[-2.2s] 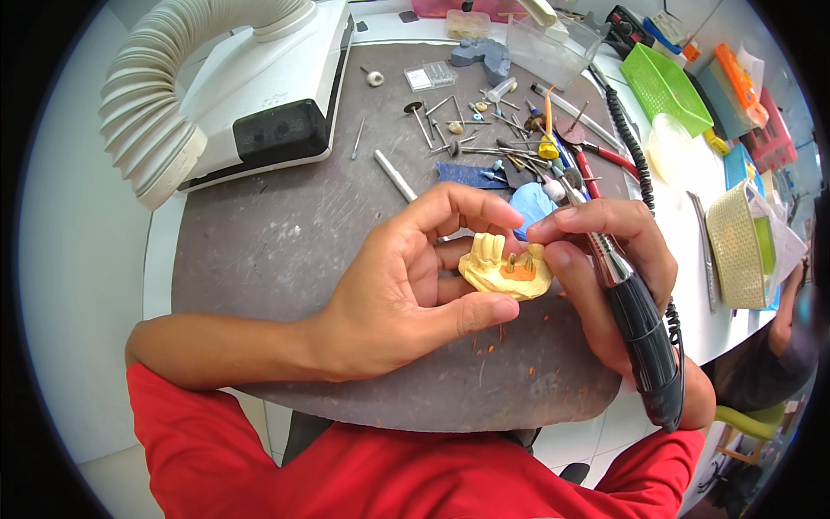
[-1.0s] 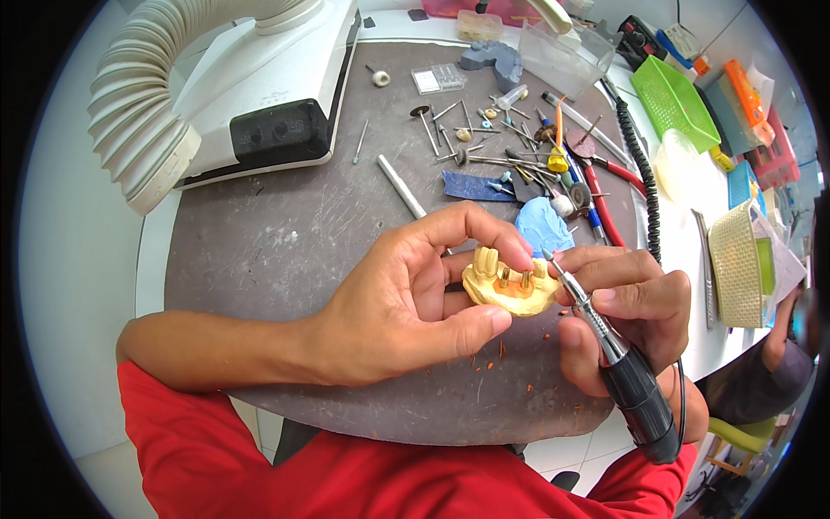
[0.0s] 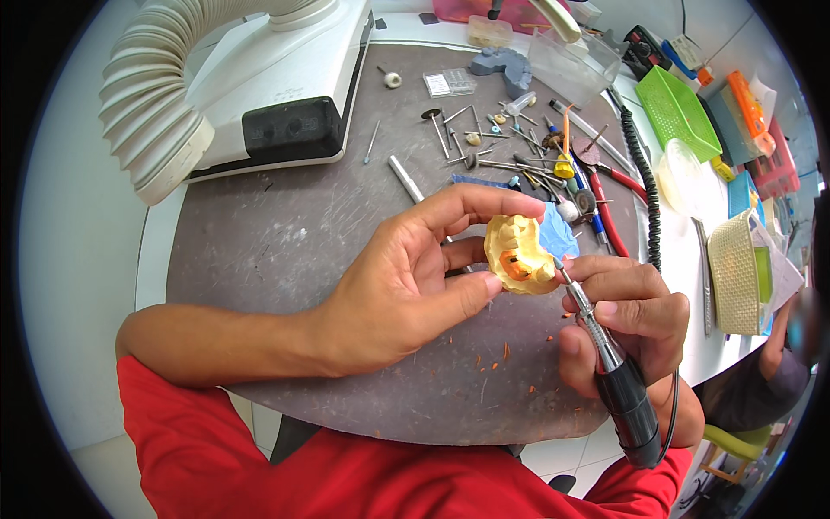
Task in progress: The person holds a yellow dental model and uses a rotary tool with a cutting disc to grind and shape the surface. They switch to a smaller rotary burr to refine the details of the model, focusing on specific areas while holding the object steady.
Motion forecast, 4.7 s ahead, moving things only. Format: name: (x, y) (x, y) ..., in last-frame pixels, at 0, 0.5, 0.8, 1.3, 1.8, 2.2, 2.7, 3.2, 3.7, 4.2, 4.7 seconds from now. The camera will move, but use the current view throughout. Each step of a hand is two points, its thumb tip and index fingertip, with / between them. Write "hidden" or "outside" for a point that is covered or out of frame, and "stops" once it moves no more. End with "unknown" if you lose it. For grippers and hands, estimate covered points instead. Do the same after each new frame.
yellow dental model: (520, 256) (516, 260) (513, 261) (514, 262) (515, 260) (511, 263) (523, 267) (493, 276) (490, 295) stops
black and silver rotary handpiece: (617, 376) (614, 372) (612, 374) (609, 372) (620, 366) (618, 370) (625, 374) (609, 388) (595, 391) stops
left hand: (505, 290)/(529, 204) (511, 295)/(528, 203) (510, 286)/(527, 211) (509, 288)/(529, 211) (515, 300)/(519, 214) (520, 317)/(525, 218) (509, 264)/(531, 219) (485, 224)/(516, 268) (486, 222)/(507, 293) stops
right hand: (545, 335)/(603, 307) (544, 324)/(599, 300) (541, 330)/(595, 304) (542, 325)/(593, 300) (564, 319)/(611, 291) (547, 326)/(603, 299) (560, 334)/(613, 306) (540, 357)/(591, 327) (521, 357)/(571, 333) (517, 360)/(565, 336) (517, 357)/(563, 335)

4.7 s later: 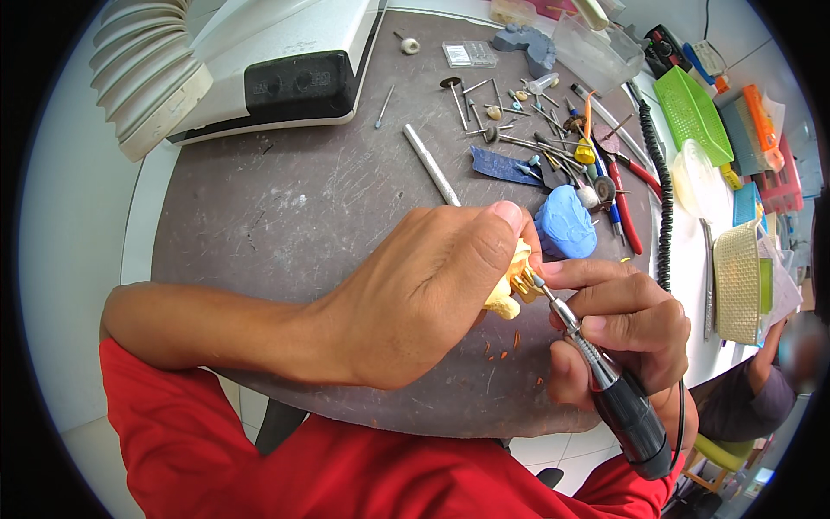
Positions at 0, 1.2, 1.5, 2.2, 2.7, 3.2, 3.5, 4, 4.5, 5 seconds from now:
yellow dental model: (514, 276) (511, 275) (513, 275) (533, 240) (533, 245) (530, 245) (529, 245) (532, 243) (535, 260) (537, 263)
black and silver rotary handpiece: (615, 388) (612, 388) (613, 387) (655, 354) (650, 354) (645, 357) (644, 357) (652, 355) (654, 358) (635, 366)
left hand: (522, 192)/(526, 279) (520, 204)/(525, 278) (519, 198)/(525, 276) (540, 273)/(543, 189) (530, 289)/(545, 200) (528, 293)/(544, 206) (528, 294)/(545, 208) (528, 291)/(545, 205) (536, 307)/(545, 229) (538, 313)/(534, 235)
right hand: (535, 347)/(590, 326) (535, 347)/(591, 325) (537, 341)/(591, 319) (581, 308)/(639, 277) (575, 319)/(622, 285) (577, 318)/(615, 283) (575, 319)/(615, 284) (583, 325)/(626, 286) (579, 318)/(636, 287) (561, 316)/(622, 290)

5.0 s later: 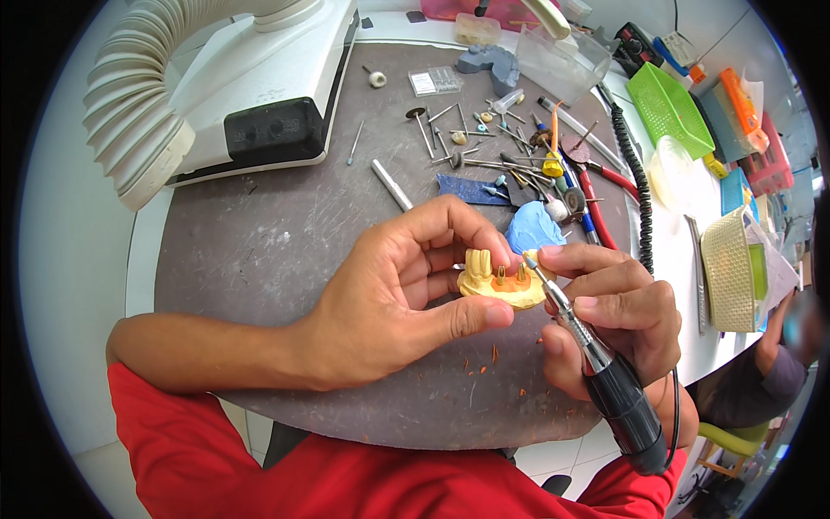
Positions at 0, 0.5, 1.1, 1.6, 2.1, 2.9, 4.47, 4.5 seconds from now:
yellow dental model: (502, 283) (509, 282) (507, 269) (498, 286) (495, 294) stops
black and silver rotary handpiece: (608, 374) (615, 374) (631, 372) (621, 380) (606, 387) stops
left hand: (505, 329)/(498, 256) (509, 323)/(522, 246) (488, 251)/(518, 222) (488, 258)/(528, 239) (490, 255)/(527, 251) (490, 255)/(527, 259) stops
right hand: (532, 330)/(587, 302) (539, 333)/(597, 297) (564, 331)/(600, 288) (548, 350)/(584, 320) (543, 357)/(566, 324) (540, 359)/(559, 323) stops

